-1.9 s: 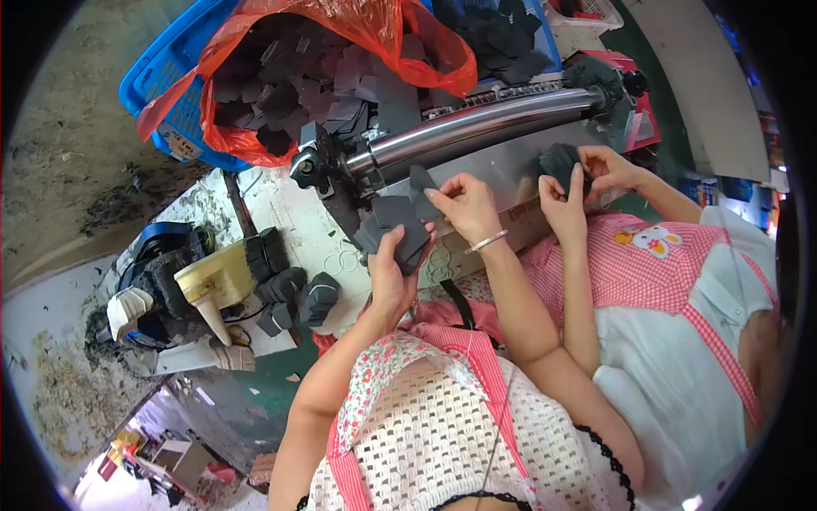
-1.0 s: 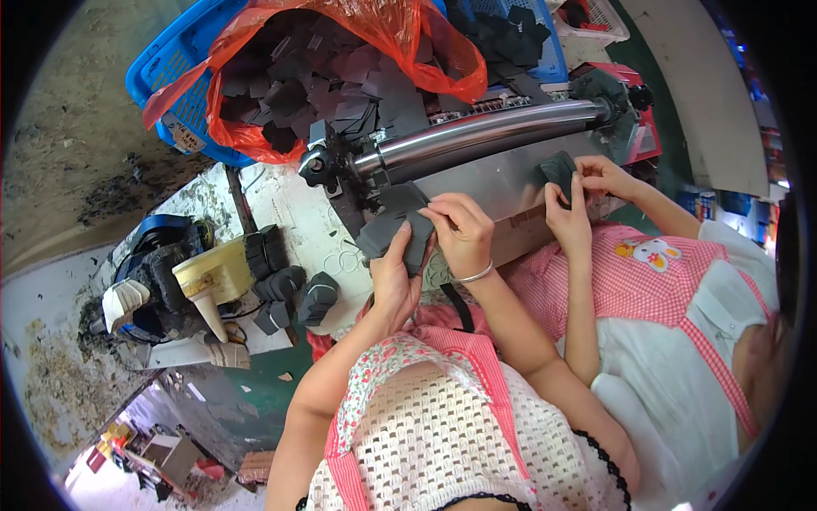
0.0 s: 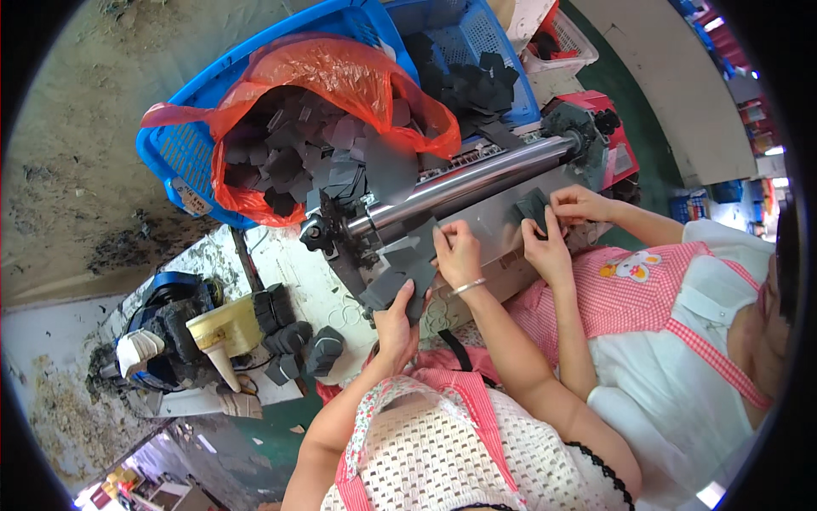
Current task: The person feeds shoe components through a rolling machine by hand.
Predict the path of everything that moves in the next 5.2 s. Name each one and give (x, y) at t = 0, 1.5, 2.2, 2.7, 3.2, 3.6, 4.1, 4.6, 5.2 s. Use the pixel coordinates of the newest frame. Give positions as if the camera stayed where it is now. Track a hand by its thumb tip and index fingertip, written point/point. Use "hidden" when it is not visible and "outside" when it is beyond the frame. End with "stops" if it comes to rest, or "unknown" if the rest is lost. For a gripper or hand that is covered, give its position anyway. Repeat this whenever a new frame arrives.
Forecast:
left hand: (411, 282)/(404, 274) (415, 277)/(412, 267) (409, 275)/(411, 268) (406, 270)/(407, 266) (403, 270)/(405, 263) (411, 274)/(408, 263) (411, 272)/(410, 266) (414, 276)/(408, 271) (405, 263)/(415, 263)
right hand: (433, 230)/(442, 234) (424, 260)/(436, 257) (427, 230)/(441, 238) (429, 241)/(438, 248) (430, 240)/(441, 232) (424, 255)/(429, 245) (425, 245)/(432, 243) (431, 236)/(446, 226) (426, 239)/(432, 246)

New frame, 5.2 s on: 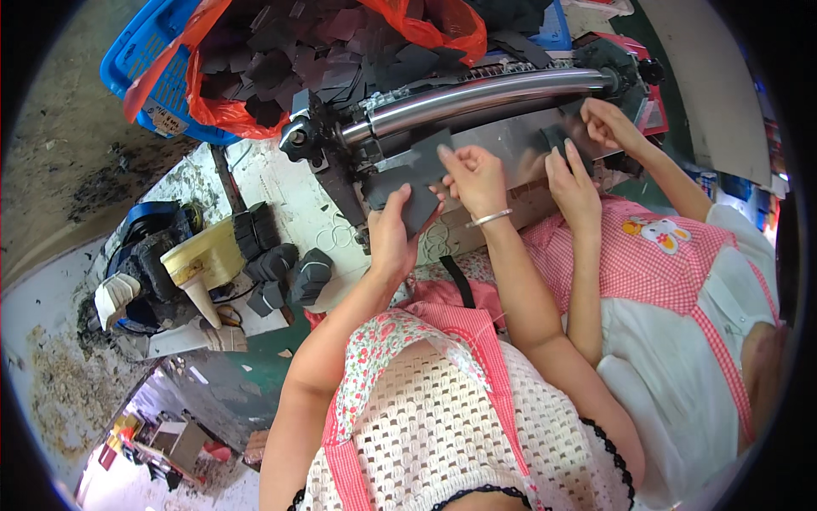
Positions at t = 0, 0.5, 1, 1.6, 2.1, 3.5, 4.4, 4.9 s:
right hand: (436, 156)/(442, 165) (432, 157)/(442, 159) (430, 188)/(439, 178) (438, 176)/(444, 177) (440, 165)/(449, 165) (442, 167)/(443, 167) (445, 148)/(455, 143) (436, 162)/(446, 167)

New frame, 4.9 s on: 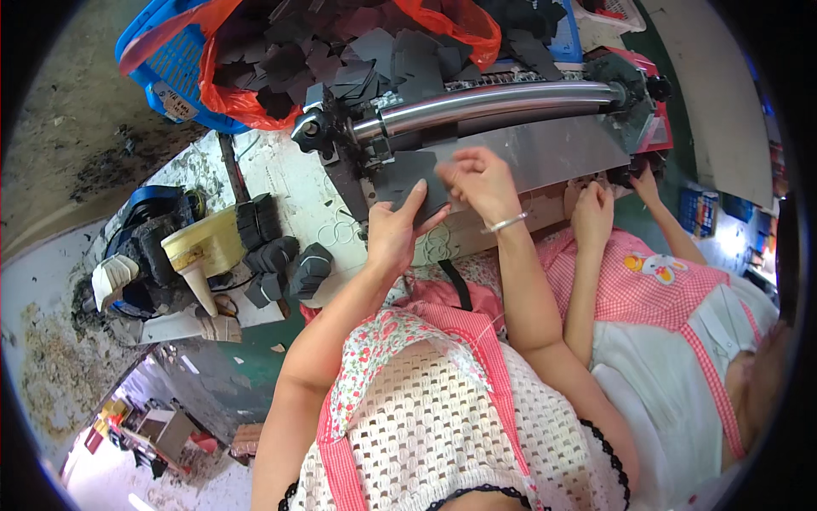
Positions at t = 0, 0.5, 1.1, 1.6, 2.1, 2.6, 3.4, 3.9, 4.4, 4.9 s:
thick stack of dark gray shoe pieces: (314, 261) (314, 261) (314, 261) (314, 261) (314, 261) (314, 261) (310, 265) (344, 268) (358, 259) (353, 262)
small banded bundle of gray pieces: (305, 282) (305, 282) (305, 282) (305, 282) (305, 282) (305, 282) (298, 290) (318, 294) (334, 282) (316, 268)
left hand: (418, 182)/(432, 187) (421, 190)/(425, 188) (417, 187)/(422, 187) (417, 183)/(424, 188) (397, 171)/(443, 188) (416, 190)/(435, 208) (323, 276)/(293, 285) (329, 282)/(317, 280) (349, 266)/(339, 266) (333, 269)/(317, 264)
right hand: (442, 164)/(451, 169) (447, 149)/(449, 159) (446, 157)/(451, 164) (452, 150)/(456, 162) (436, 193)/(439, 187) (449, 171)/(456, 170) (335, 296)/(310, 270) (349, 287)/(333, 264) (357, 278)/(346, 258) (351, 275)/(348, 251)

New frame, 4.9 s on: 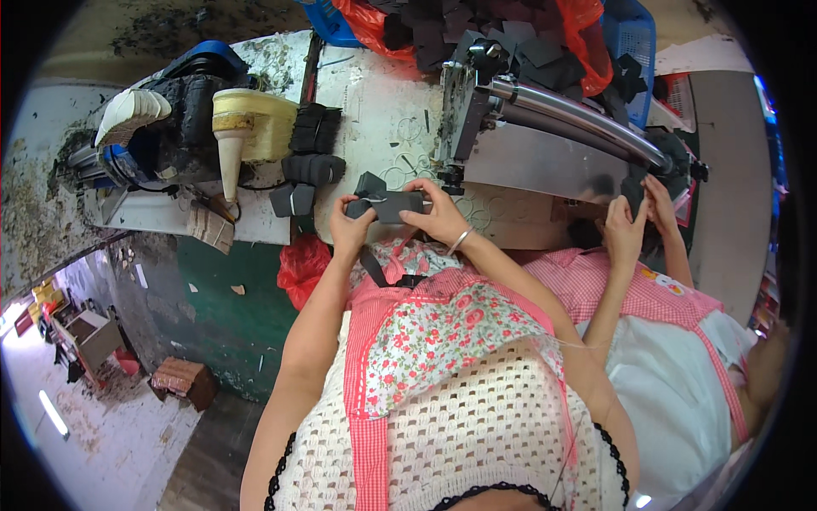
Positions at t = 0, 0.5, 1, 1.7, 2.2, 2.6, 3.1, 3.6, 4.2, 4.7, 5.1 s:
thick stack of dark gray shoe pieces: (401, 207) (398, 219) (467, 185) (494, 180) (453, 180) (503, 163) (505, 156) stops
small banded bundle of gray pieces: (366, 194) (392, 178) stops
left hand: (372, 208)/(356, 198) (393, 204)/(388, 186) (431, 244)/(413, 187) (518, 185)/(513, 174) (483, 196)/(475, 174) (525, 169)/(519, 162) (530, 154)/(521, 148) (532, 154)/(519, 143) stops
right hand: (404, 214)/(408, 191) (418, 231)/(412, 209) (511, 172)/(480, 164) (524, 195)/(523, 178) (488, 194)/(494, 186) (544, 142)/(544, 152) (528, 157)/(536, 161) (533, 151)/(539, 156) (534, 142)/(542, 150) stops

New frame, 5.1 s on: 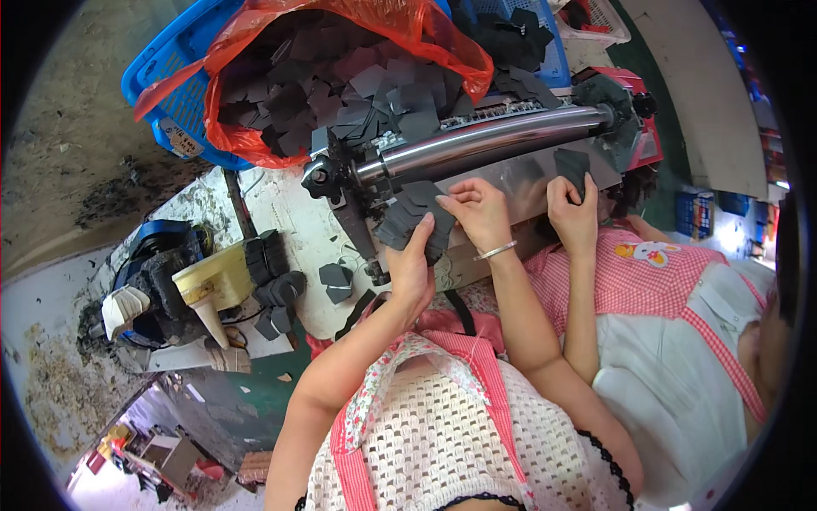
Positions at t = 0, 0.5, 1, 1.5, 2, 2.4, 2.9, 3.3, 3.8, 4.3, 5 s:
right hand: (440, 195)/(452, 190) (438, 197)/(450, 199) (437, 216)/(443, 210) (408, 118)/(412, 55) (332, 29)/outside (320, 17)/outside (356, 104)/(365, 95) (446, 206)/(456, 209) (455, 198)/(460, 199) (456, 198)/(464, 195) (433, 220)/(444, 212)

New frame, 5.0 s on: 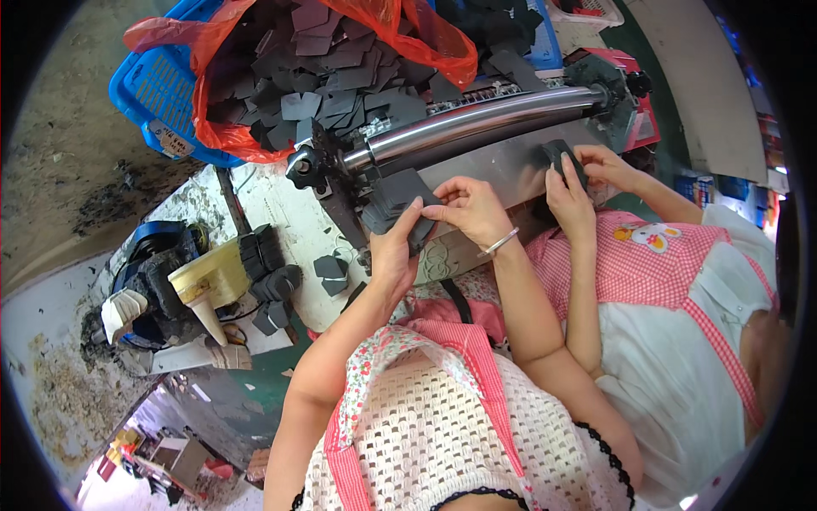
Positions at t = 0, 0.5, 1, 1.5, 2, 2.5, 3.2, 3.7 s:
right hand: (425, 207)/(438, 199) (430, 194)/(440, 193) (435, 174)/(449, 176) (426, 203)/(435, 196) (430, 191)/(446, 183) (430, 197)/(443, 195) (437, 182)/(451, 189) (435, 175)/(445, 179)

